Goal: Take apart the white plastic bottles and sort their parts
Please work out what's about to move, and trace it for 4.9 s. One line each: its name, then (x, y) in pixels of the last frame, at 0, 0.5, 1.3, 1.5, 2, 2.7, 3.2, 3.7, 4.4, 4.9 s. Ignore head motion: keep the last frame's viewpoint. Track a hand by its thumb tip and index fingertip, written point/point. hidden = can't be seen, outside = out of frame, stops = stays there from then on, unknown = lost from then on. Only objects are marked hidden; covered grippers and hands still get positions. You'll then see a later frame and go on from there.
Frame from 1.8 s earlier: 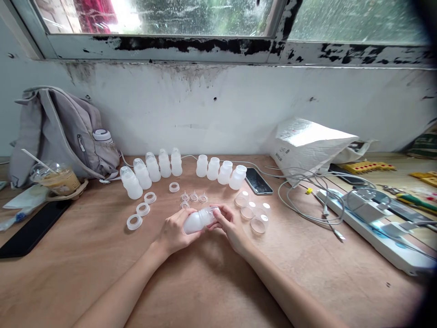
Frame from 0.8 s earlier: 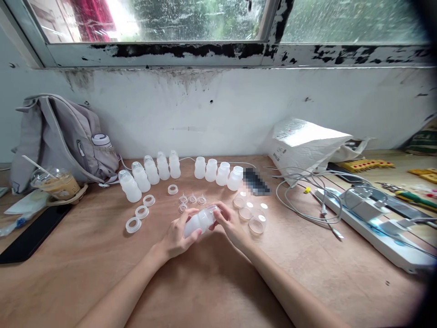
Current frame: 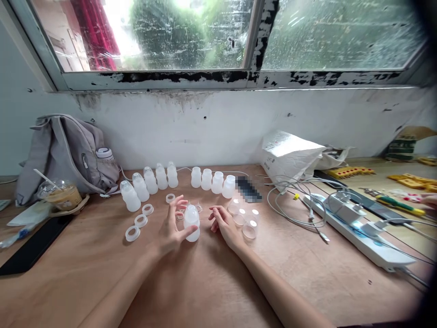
white baby bottle with clear cap: (192, 223) (187, 184) (183, 176) stops
white screw ring: (132, 233) (132, 233) (132, 233) (132, 233) (132, 233) (152, 222) (169, 213) (167, 209) (185, 225) (185, 228)
clear silicone nipple: (180, 215) (180, 215) (180, 215) (180, 215) (180, 215) (180, 215) (180, 215) (182, 221) (188, 224) (186, 228)
left hand: (195, 225)/(184, 197) (194, 173)/(192, 167) (186, 167)/(185, 162) (186, 167)/(185, 162) (179, 181)/(180, 176) (157, 219)/(158, 211) (165, 206)/(171, 207) (163, 205)/(166, 203) (188, 230)/(188, 219) (190, 234)/(188, 223)
right hand: (215, 209)/(211, 210) (214, 209)/(210, 210) (208, 213)/(205, 214) (208, 213)/(205, 215) (208, 214)/(205, 214) (205, 216)/(203, 218) (189, 217)/(188, 217) (186, 222)/(184, 220) (196, 224)/(189, 220) (197, 223)/(190, 220)

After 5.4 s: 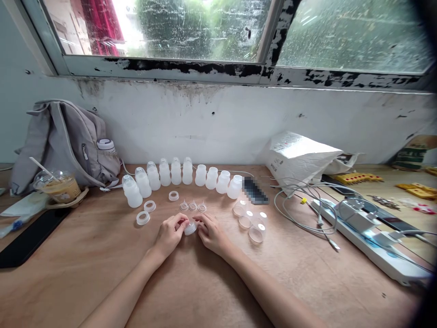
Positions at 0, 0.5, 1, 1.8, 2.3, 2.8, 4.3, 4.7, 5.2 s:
white plastic baby bottle: (201, 175) (201, 175) (201, 175) (201, 175) (201, 175) (201, 175) (213, 224) (197, 230) (197, 231)
white screw ring: (190, 228) (193, 225) (194, 228) (196, 225) (198, 227) (198, 226) (181, 224) stops
left hand: (188, 222)/(190, 225) (190, 220)/(192, 220) (193, 224)/(192, 225) (195, 228)/(196, 223) (196, 234)/(199, 224) (196, 220)/(196, 221) (178, 213)/(177, 227) (179, 212)/(181, 224) (183, 215)/(180, 229)
right hand: (201, 228)/(193, 221) (196, 222)/(199, 228) (195, 222)/(195, 225) (196, 224)/(198, 224) (201, 225)/(202, 223) (197, 222)/(200, 223) (211, 215)/(215, 206) (194, 240)/(194, 218) (197, 238)/(193, 219)

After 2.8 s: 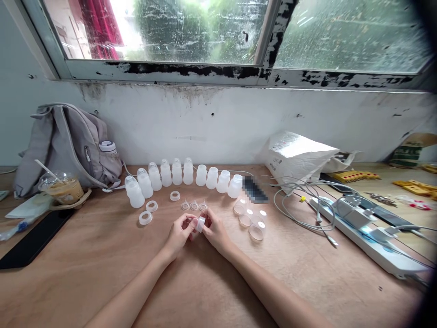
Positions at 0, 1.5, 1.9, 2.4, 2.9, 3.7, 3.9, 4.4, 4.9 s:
white plastic baby bottle: (201, 175) (214, 222) (199, 227) (199, 229) (204, 223) (204, 225) (203, 225) (203, 235) (203, 239)
white screw ring: (200, 224) (183, 223) (185, 221) (185, 224) (192, 216) (194, 218) (192, 218) (194, 218) (192, 221)
clear silicone nipple: (196, 224) hidden hidden hidden (187, 214) (188, 216) (187, 216) (190, 212) (187, 215)
left hand: (198, 219)/(198, 220) (180, 212)/(180, 226) (181, 211)/(183, 223) (185, 214)/(182, 228) (188, 216)/(187, 205) (188, 215)/(183, 208) (192, 218)/(189, 210) (191, 216)/(195, 212) (191, 219)/(195, 223)
right hand: (199, 221)/(201, 222) (213, 214)/(216, 204) (196, 238)/(196, 217) (199, 237)/(195, 218) (202, 231)/(200, 212) (203, 232)/(200, 213) (202, 233)/(199, 213) (198, 230)/(196, 223) (194, 235)/(195, 229)

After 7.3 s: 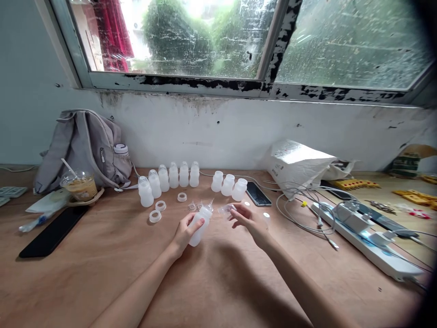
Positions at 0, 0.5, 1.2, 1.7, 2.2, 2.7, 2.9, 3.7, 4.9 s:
white plastic baby bottle: (199, 229) (198, 229) (200, 231) (198, 232) (199, 230) (201, 229) (203, 228) (204, 179) (205, 178)
white screw ring: (206, 213) (208, 216) (212, 221) (210, 222) (210, 221) (211, 219) (213, 220) (206, 172) (206, 171)
clear silicone nipple: (209, 207) (212, 211) (217, 218) (216, 219) (215, 218) (216, 216) (218, 216) hidden hidden
clear plastic bottle cap: (229, 212) (224, 208) (218, 218) (216, 218) (216, 218) (217, 217) (219, 217) (207, 168) (206, 166)
left hand: (204, 219)/(204, 216) (205, 221)/(203, 216) (209, 229)/(206, 220) (207, 227)/(205, 221) (206, 226)/(204, 221) (207, 226)/(204, 218) (206, 225)/(204, 215) (186, 212)/(183, 200) (180, 215)/(175, 204)
right hand: (231, 210)/(228, 208) (231, 204)/(227, 204) (222, 214)/(217, 210) (221, 217)/(217, 211) (220, 216)/(216, 213) (211, 222)/(214, 209) (216, 218)/(214, 212) (204, 176)/(205, 166) (211, 206)/(212, 203)

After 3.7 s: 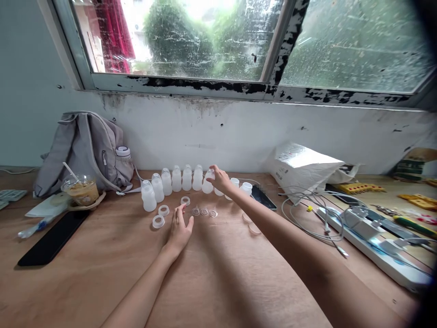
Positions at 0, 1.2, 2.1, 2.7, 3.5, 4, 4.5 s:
white screw ring: (158, 221) (154, 222) (196, 226) (204, 228) (202, 231) (206, 230) (207, 229)
clear silicone nipple: (214, 213) (214, 213) (210, 221) (205, 229) (203, 231) (207, 230) (208, 230)
left hand: (191, 217)/(187, 205) (184, 220)/(178, 209) (201, 229)/(199, 219) (209, 234)/(207, 221) (208, 235)/(205, 223) (204, 224)/(204, 228) (208, 226)/(207, 224)
right hand: (209, 179)/(210, 169) (216, 211)/(216, 208) (214, 223)/(213, 220) (210, 233)/(204, 225) (212, 229)/(207, 225) (212, 230)/(207, 221) (210, 225)/(210, 226)

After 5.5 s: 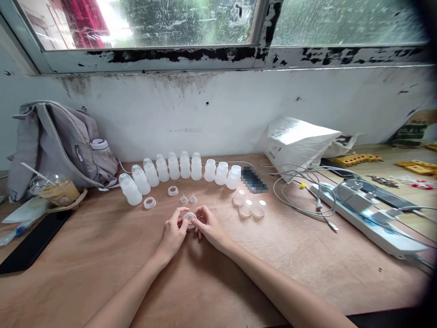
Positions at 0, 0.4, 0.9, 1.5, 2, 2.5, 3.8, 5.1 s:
left hand: (189, 217)/(190, 213) (189, 217)/(190, 216) (191, 217)/(192, 213) (191, 217)/(191, 218) (190, 217)/(191, 220) (191, 218)/(189, 222) (187, 212)/(193, 213) (186, 211)/(188, 222)
right hand: (191, 218)/(194, 215) (192, 216)/(187, 215) (193, 215)/(187, 215) (192, 215)/(190, 216) (191, 218)/(189, 219) (191, 218)/(189, 222) (193, 213)/(195, 224) (188, 224)/(195, 235)

